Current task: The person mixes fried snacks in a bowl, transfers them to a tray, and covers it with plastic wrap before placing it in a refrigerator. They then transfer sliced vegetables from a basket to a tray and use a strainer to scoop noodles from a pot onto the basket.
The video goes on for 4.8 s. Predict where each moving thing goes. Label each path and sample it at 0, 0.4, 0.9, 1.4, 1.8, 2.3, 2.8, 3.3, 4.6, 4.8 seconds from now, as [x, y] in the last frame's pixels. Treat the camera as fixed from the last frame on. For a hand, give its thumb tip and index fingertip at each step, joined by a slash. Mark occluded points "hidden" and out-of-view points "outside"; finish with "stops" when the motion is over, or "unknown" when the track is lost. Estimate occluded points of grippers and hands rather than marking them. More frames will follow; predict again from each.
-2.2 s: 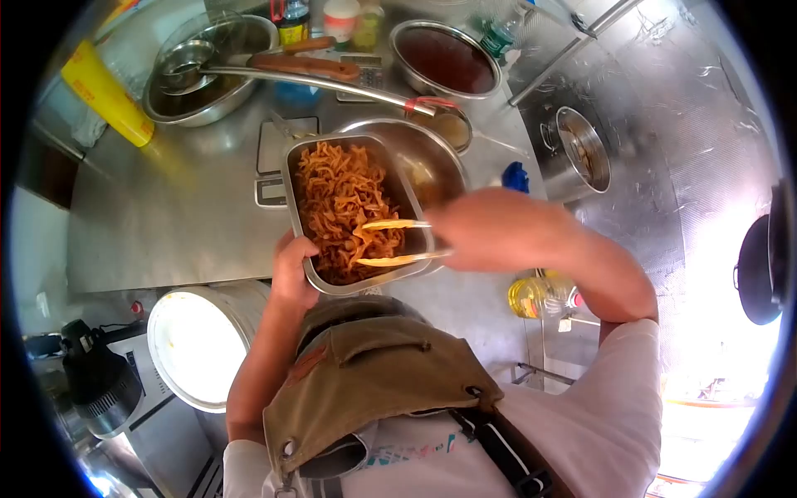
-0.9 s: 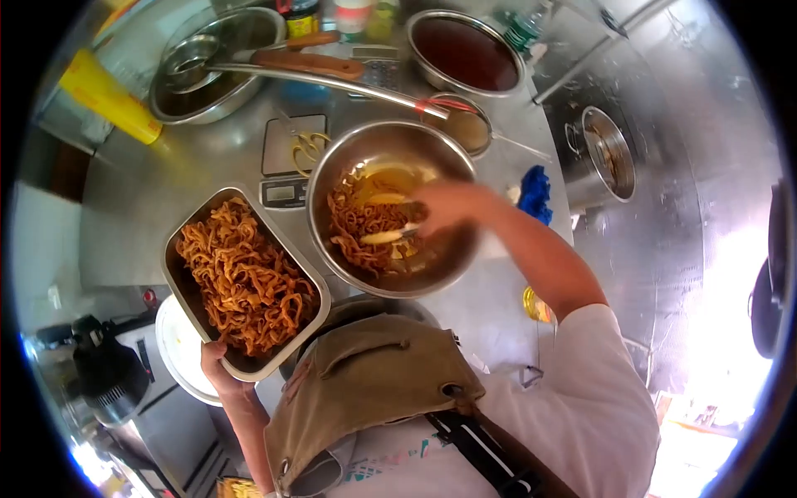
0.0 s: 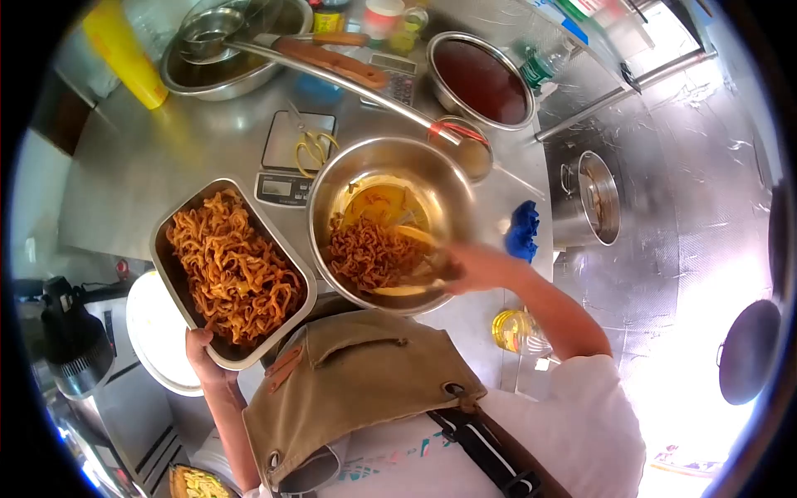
rectangular steel tray of fried snacks: [233, 271] [248, 265] [288, 240] [348, 206] [369, 213] [337, 221] [330, 233] [272, 226] [219, 198] [215, 233]
large steel mixing bowl: [392, 224] [392, 224] [392, 224] [392, 224] [392, 224] [392, 224] [392, 224] [392, 224] [392, 224] [415, 214]
yellow-tipped tongs: [421, 263] [390, 241] [434, 246] [516, 197] [389, 233] [354, 232] [359, 231] [418, 206] [396, 223] [400, 214]
left hand: [206, 330]/[211, 299] [219, 326]/[224, 293] [244, 294]/[256, 253] [300, 241]/[313, 206] [330, 249]/[342, 207] [302, 256]/[317, 219] [286, 269]/[303, 228] [225, 277]/[239, 238] [222, 261]/[227, 253] [323, 252]/[326, 252]
right hand: [451, 291]/[445, 242] [405, 262]/[407, 232] [462, 272]/[461, 247] [540, 252]/[531, 226] [409, 269]/[426, 263] [391, 272]/[404, 239] [398, 275]/[406, 234] [446, 229]/[456, 215] [418, 240]/[426, 230] [424, 232]/[433, 228]

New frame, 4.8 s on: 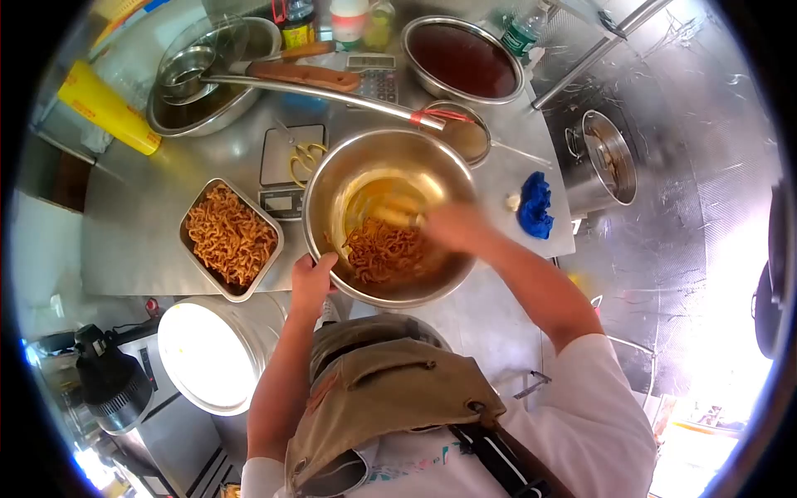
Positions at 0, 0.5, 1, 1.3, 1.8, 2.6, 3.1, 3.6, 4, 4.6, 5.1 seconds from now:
large steel mixing bowl: [391, 218] [304, 326] hidden hidden hidden [29, 248] [56, 302] [77, 309] [74, 343] [85, 318] [93, 323]
yellow-tipped tongs: [401, 214] [342, 324] [152, 321] [130, 343] [111, 283] [165, 290] [146, 260] [141, 240] [216, 260] [206, 236] [202, 227]
left hand: [329, 264]/[333, 263] [281, 341]/[286, 335] [146, 406]/[136, 393] [124, 391]/[117, 380] [106, 380]/[100, 367] [108, 340]/[102, 330] [111, 341]/[108, 331] [106, 356]/[104, 347] [108, 365]/[106, 361] [111, 390]/[107, 380] [120, 403]/[115, 393]
right hand: [428, 228]/[437, 223] [378, 325]/[361, 290] [187, 330]/[165, 295] [148, 335]/[125, 316] [135, 280]/[124, 259] [181, 296]/[184, 274] [163, 264]/[160, 240] [154, 255]/[159, 227] [233, 279]/[240, 255] [226, 247]/[227, 211] [216, 226]/[230, 220]

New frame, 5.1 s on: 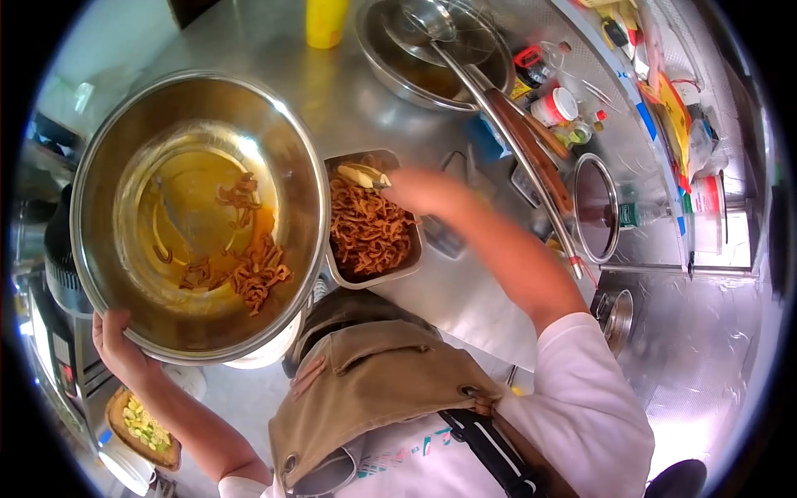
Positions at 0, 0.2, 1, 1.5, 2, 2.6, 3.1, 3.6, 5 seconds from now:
large steel mixing bowl: [199, 217] [197, 216] [217, 186] [216, 184] [216, 187] [267, 136] [317, 145] [317, 139] [200, 169]
yellow-tipped tongs: [367, 177] [383, 171] [420, 224] [403, 207] [385, 171] [337, 151] [321, 224] [386, 193] [385, 226]
left hand: [114, 313]/[111, 292] [114, 312]/[113, 291] [104, 277]/[104, 262] [105, 274]/[103, 255] [102, 283]/[101, 261] [144, 237]/[147, 209] [188, 229]/[195, 222] [187, 221]/[193, 211] [142, 243]/[144, 230]
right hand: [391, 193]/[403, 197] [407, 193]/[414, 196] [437, 261]/[446, 235] [420, 242]/[423, 226] [401, 203]/[404, 192] [368, 200]/[377, 165] [361, 240]/[345, 190] [423, 235]/[433, 163] [412, 267]/[419, 276]

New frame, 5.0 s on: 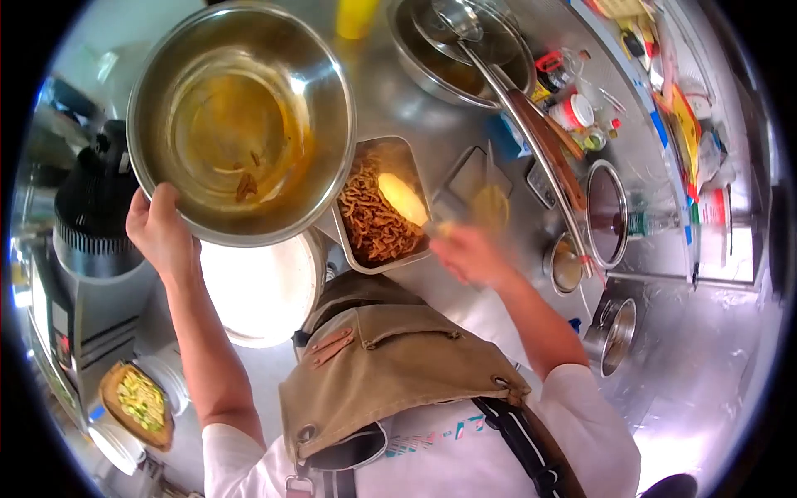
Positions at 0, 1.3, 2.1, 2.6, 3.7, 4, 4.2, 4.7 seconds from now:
large steel mixing bowl: [240, 124] [458, 61] [522, 63] [286, 119] [341, 79] [377, 61] [427, 21] [399, 33]
yellow-tipped tongs: [410, 204] [368, 193] [336, 232] [405, 195] [351, 164] [387, 135] [358, 184] [310, 220]
left hand: [169, 189]/[173, 177] [230, 180]/[233, 187] [262, 181]/[252, 207] [193, 196]/[198, 211] [185, 208]/[188, 217] [208, 206]/[213, 202] [206, 209]/[208, 209] [215, 201]/[212, 229]
right hand: [433, 245]/[439, 256] [408, 219]/[402, 180] [373, 260]/[385, 267] [432, 233]/[439, 250] [382, 195]/[385, 160] [418, 172]/[435, 126] [395, 211]/[396, 171] [350, 239]/[375, 262]

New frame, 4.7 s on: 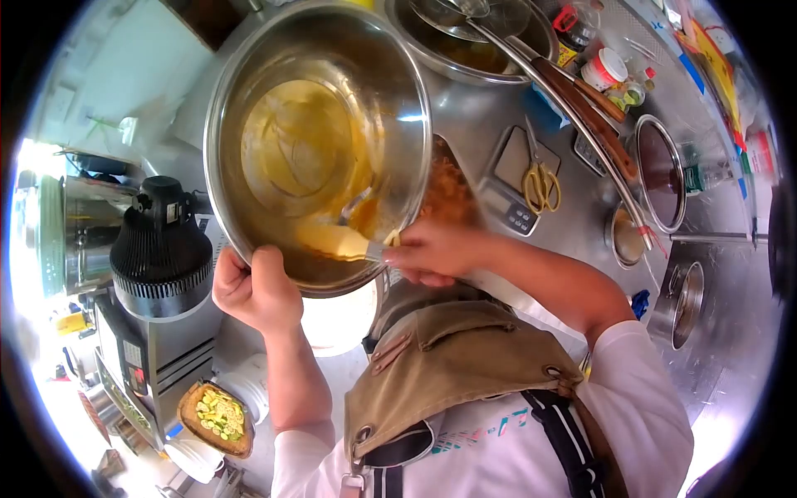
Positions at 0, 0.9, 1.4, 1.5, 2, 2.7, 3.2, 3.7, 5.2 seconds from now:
large steel mixing bowl: [318, 148] [272, 174] [328, 151] [337, 151] [306, 157] [285, 124] [296, 97] [302, 102] [302, 102]
yellow-tipped tongs: [351, 245] [453, 213] [388, 218] [373, 234] [416, 202] [457, 228] [448, 209] [334, 132] [340, 133]
left hand: [261, 249]/[262, 272] [224, 261]/[228, 274] [258, 257]/[260, 253] [270, 253]/[270, 266] [242, 233]/[245, 235] [250, 179]/[252, 177] [265, 155]/[272, 159] [298, 243]/[304, 241] [345, 254]/[347, 253]
right hand: [389, 259]/[417, 276] [481, 249]/[487, 208] [418, 236]/[429, 223] [403, 252]/[418, 249] [454, 228]/[473, 254] [481, 264]/[495, 223] [466, 254]/[487, 215] [355, 171]/[380, 136] [431, 163]/[439, 140]

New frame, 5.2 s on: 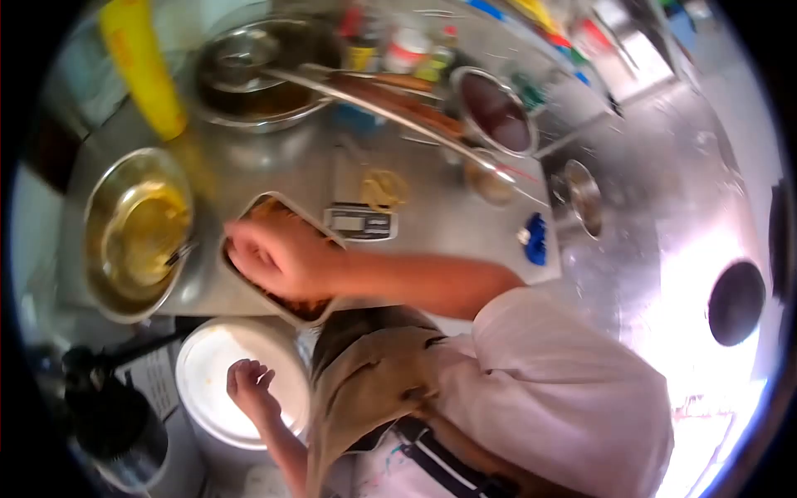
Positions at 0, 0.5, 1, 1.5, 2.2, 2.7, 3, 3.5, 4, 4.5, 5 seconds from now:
rectangular steel tray of fried snacks: [286, 261] [288, 254] [320, 281] [303, 299] [306, 303] [298, 293] [302, 300] [289, 287] [271, 277] [280, 258] [284, 250]
crumpled white tissue: [524, 235] [524, 235] [532, 221] [281, 240] [329, 343] [349, 339] [356, 326] [344, 278] [329, 254] [349, 312] [294, 329]
left hand: [248, 366]/[250, 363] [273, 316]/[269, 311] [293, 339]/[296, 338] [275, 332]/[288, 328] [276, 333]/[294, 333] [298, 331]/[309, 323] [276, 333]/[268, 330] [271, 235]/[264, 233] [228, 255]/[224, 259] [237, 272]/[235, 279] [247, 273]/[246, 280]
right hand: [241, 264]/[236, 238] [493, 229]/[492, 229] [522, 226]/[523, 227] [297, 217]/[289, 214] [372, 287]/[367, 279] [370, 307]/[359, 295] [379, 298]/[367, 287] [362, 288]/[352, 277] [340, 252]/[337, 244] [349, 294]/[346, 286] [302, 331]/[297, 324]

